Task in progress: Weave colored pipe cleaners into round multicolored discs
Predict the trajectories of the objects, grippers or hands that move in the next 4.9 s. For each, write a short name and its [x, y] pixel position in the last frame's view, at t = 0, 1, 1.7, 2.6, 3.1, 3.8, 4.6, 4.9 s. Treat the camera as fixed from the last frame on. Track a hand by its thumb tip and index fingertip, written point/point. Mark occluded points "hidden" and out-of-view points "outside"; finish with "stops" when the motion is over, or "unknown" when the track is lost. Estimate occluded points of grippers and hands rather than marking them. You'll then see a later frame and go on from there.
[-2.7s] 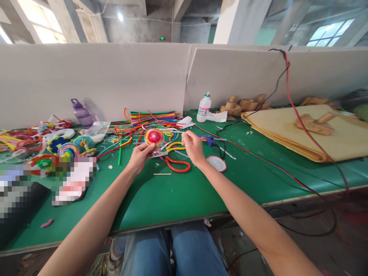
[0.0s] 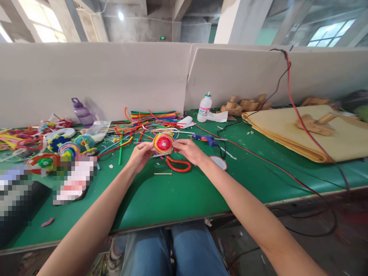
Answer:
multicolored woven pipe cleaner disc: [163, 143] [164, 144] [166, 144] [164, 144] [164, 144] [174, 130] [166, 142] [166, 145]
left hand: [154, 144]/[153, 147] [155, 146]/[155, 148] [158, 149]/[159, 151] [159, 150]/[157, 152] [162, 153]/[162, 151] [152, 139]/[160, 143] [161, 149]/[160, 147] [160, 150]/[164, 149]
right hand: [171, 144]/[171, 147] [173, 143]/[173, 144] [174, 143]/[175, 143] [173, 143]/[175, 143] [172, 143]/[174, 143] [182, 132]/[183, 133] [174, 138]/[172, 138] [173, 137]/[171, 142]

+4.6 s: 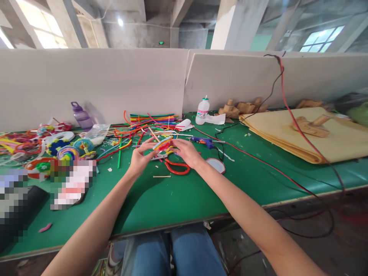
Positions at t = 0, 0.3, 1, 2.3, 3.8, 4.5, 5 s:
multicolored woven pipe cleaner disc: [164, 145] [165, 148] [168, 147] [165, 158] [164, 156] stops
left hand: [160, 152]/[158, 150] [159, 153]/[162, 152] [154, 144]/[158, 147] [164, 157]/[163, 161] [163, 157]/[160, 162] [162, 153]/[154, 164] [161, 153]/[152, 164]
right hand: [172, 141]/[170, 141] [171, 140]/[169, 145] [169, 147]/[171, 143] [165, 155]/[167, 157] [167, 159]/[170, 162] [169, 157]/[172, 160] [167, 156]/[172, 159]

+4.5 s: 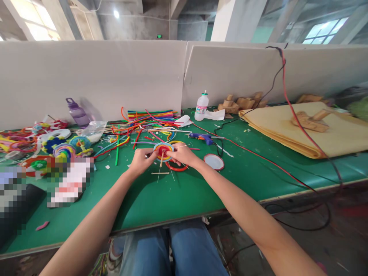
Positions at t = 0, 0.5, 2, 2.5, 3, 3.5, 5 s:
multicolored woven pipe cleaner disc: [164, 151] [164, 150] [163, 134] [156, 136] [163, 142] [167, 146] [168, 140]
left hand: [160, 150]/[152, 161] [159, 149]/[150, 160] [152, 142]/[155, 145] [147, 140]/[148, 140] [152, 144]/[153, 144] [156, 146]/[156, 142] [158, 149]/[160, 147]
right hand: [167, 153]/[171, 157] [165, 152]/[170, 156] [173, 137]/[169, 132] [174, 137]/[172, 133] [170, 139]/[167, 134] [161, 155]/[161, 130] [177, 134]/[169, 126]

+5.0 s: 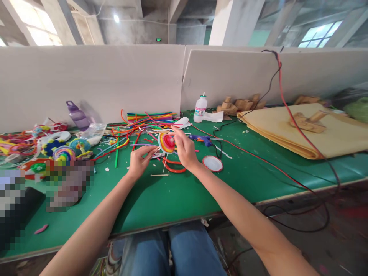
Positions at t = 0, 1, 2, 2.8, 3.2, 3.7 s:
multicolored woven pipe cleaner disc: [167, 142] [162, 141] [164, 142] [164, 143] [163, 141] [156, 134]
left hand: [158, 151]/[159, 149] [154, 148]/[155, 147] [155, 149]/[156, 147] [157, 150]/[158, 149] [156, 149]/[157, 148] [152, 146]/[153, 145]
right hand: [176, 136]/[168, 128] [169, 144]/[163, 137] [170, 146]/[161, 136] [170, 145]/[161, 138] [170, 146]/[162, 136] [170, 142]/[165, 129]

